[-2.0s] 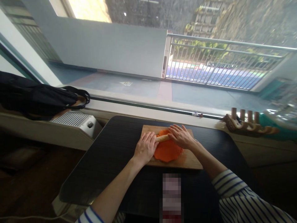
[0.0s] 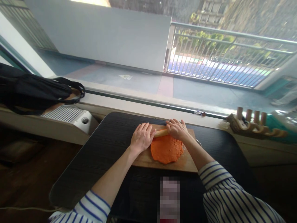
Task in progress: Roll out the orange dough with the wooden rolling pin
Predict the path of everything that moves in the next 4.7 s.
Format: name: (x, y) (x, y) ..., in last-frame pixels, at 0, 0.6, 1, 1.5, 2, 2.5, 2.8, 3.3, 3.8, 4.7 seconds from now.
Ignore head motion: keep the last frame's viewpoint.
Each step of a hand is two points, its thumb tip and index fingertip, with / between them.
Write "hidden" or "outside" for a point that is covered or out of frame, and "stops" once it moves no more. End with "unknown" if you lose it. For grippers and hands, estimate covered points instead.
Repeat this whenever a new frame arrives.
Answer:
wooden rolling pin: (161, 133) (160, 142) (158, 148) (156, 142) (158, 150) (158, 150) (158, 143) (158, 145) (158, 151) (157, 142)
left hand: (156, 131)/(153, 127) (153, 146)/(153, 141) (149, 151)/(149, 143) (150, 135)/(146, 127) (150, 152)/(148, 141) (151, 149)/(148, 137) (152, 136)/(148, 127) (151, 141)/(148, 131) (152, 151)/(148, 138) (152, 133)/(150, 125)
right hand: (168, 125)/(165, 123) (170, 136)/(167, 131) (167, 142)/(163, 135) (165, 132)/(164, 124) (168, 147)/(167, 136) (167, 145)/(167, 135) (166, 135)/(166, 128) (167, 139)/(166, 130) (167, 150)/(167, 138) (166, 133)/(165, 125)

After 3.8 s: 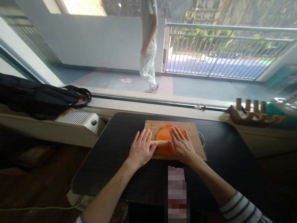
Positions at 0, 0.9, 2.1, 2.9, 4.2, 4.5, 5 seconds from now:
wooden rolling pin: (162, 144) (161, 136) (162, 151) (162, 150) (174, 148) (174, 145) (174, 144)
left hand: (156, 144)/(152, 133) (155, 128)/(153, 121) (156, 157)/(154, 143) (157, 154)/(154, 141) (168, 151)/(168, 143) (169, 146)/(167, 136) (169, 143)/(168, 133)
right hand: (170, 142)/(170, 132) (168, 127)/(167, 120) (171, 157)/(169, 145) (171, 155)/(170, 142) (185, 153)/(180, 145) (183, 146)/(181, 136) (184, 142)/(183, 133)

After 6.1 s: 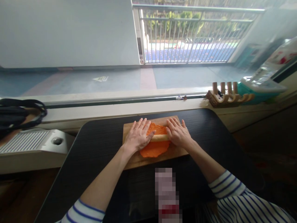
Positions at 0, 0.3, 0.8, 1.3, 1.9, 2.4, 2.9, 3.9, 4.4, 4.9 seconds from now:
wooden rolling pin: (159, 138) (159, 136) (159, 139) (158, 143) (157, 141) (158, 137) (158, 133) (158, 129) (158, 130) (157, 138)
left hand: (154, 132)/(150, 122) (154, 127)/(150, 118) (154, 133)/(149, 123) (152, 143)/(147, 130) (151, 138)/(146, 127) (151, 129)/(146, 121) (151, 123)/(147, 116) (151, 113)/(148, 111) (151, 116)/(147, 113) (151, 131)/(145, 122)
right hand: (167, 128)/(166, 120) (169, 124)/(167, 117) (169, 130)/(167, 121) (169, 137)/(168, 129) (166, 137)/(167, 127) (167, 128)/(166, 121) (168, 122)/(166, 116) (167, 114)/(166, 113) (166, 117)/(165, 116) (165, 132)/(165, 124)

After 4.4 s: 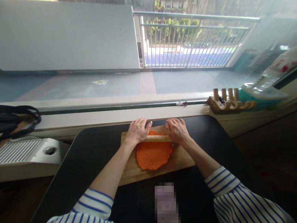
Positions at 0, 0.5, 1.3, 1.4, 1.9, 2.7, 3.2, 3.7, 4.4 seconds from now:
wooden rolling pin: (158, 139) (157, 148) (155, 162) (156, 163) (154, 162) (154, 161) (153, 153) (150, 149) (148, 143)
left hand: (151, 124)/(147, 121) (151, 141)/(145, 130) (148, 167)/(144, 155) (147, 169)/(145, 158) (146, 171)/(142, 159) (147, 170)/(143, 155) (145, 154)/(138, 141) (143, 144)/(137, 134) (138, 131)/(134, 127)
right hand: (167, 125)/(165, 124) (166, 142)/(166, 133) (170, 164)/(165, 156) (170, 164)/(165, 156) (166, 162)/(161, 150) (165, 162)/(163, 146) (159, 147)/(159, 136) (157, 138)/(156, 130) (155, 126)/(154, 121)

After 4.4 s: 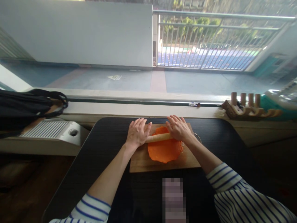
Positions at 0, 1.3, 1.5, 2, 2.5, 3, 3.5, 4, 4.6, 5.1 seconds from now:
wooden rolling pin: (159, 138) (160, 138) (162, 141) (166, 148) (167, 131) (165, 129) (164, 127) (163, 126) (166, 130) (167, 134)
left hand: (151, 124)/(147, 121) (153, 128)/(150, 124) (155, 134)/(151, 128) (155, 154)/(156, 147) (159, 135)/(158, 132) (159, 133)/(157, 126) (157, 125)/(155, 121) (156, 122)/(155, 121) (158, 131)/(157, 125) (159, 136)/(158, 129)
right hand: (167, 123)/(166, 118) (167, 125)/(167, 120) (168, 130)/(170, 122) (178, 150)/(175, 143) (176, 131)/(173, 127) (174, 128)/(172, 123) (172, 123)/(171, 119) (172, 121)/(170, 119) (175, 130)/(173, 123) (178, 136)/(175, 128)

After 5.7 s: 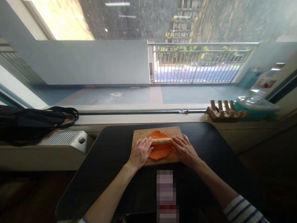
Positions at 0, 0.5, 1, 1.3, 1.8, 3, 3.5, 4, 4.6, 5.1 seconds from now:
wooden rolling pin: (161, 141) (161, 144) (161, 147) (159, 142) (157, 138) (154, 134) (156, 134) (155, 132) (155, 130) (155, 149)
left hand: (152, 147)/(154, 140) (151, 149)/(154, 144) (154, 152)/(152, 143) (153, 143)/(149, 136) (150, 131)/(147, 128) (145, 121)/(143, 127) (148, 135)/(150, 135) (149, 129)/(147, 127) (151, 132)/(150, 131) (149, 153)/(147, 150)
right hand: (174, 148)/(170, 141) (172, 145)/(169, 142) (170, 146)/(168, 137) (166, 137)/(166, 132) (165, 128)/(164, 125) (165, 122)/(164, 123) (164, 124)/(163, 124) (161, 124)/(161, 125) (162, 121)/(162, 124) (161, 138)/(160, 136)

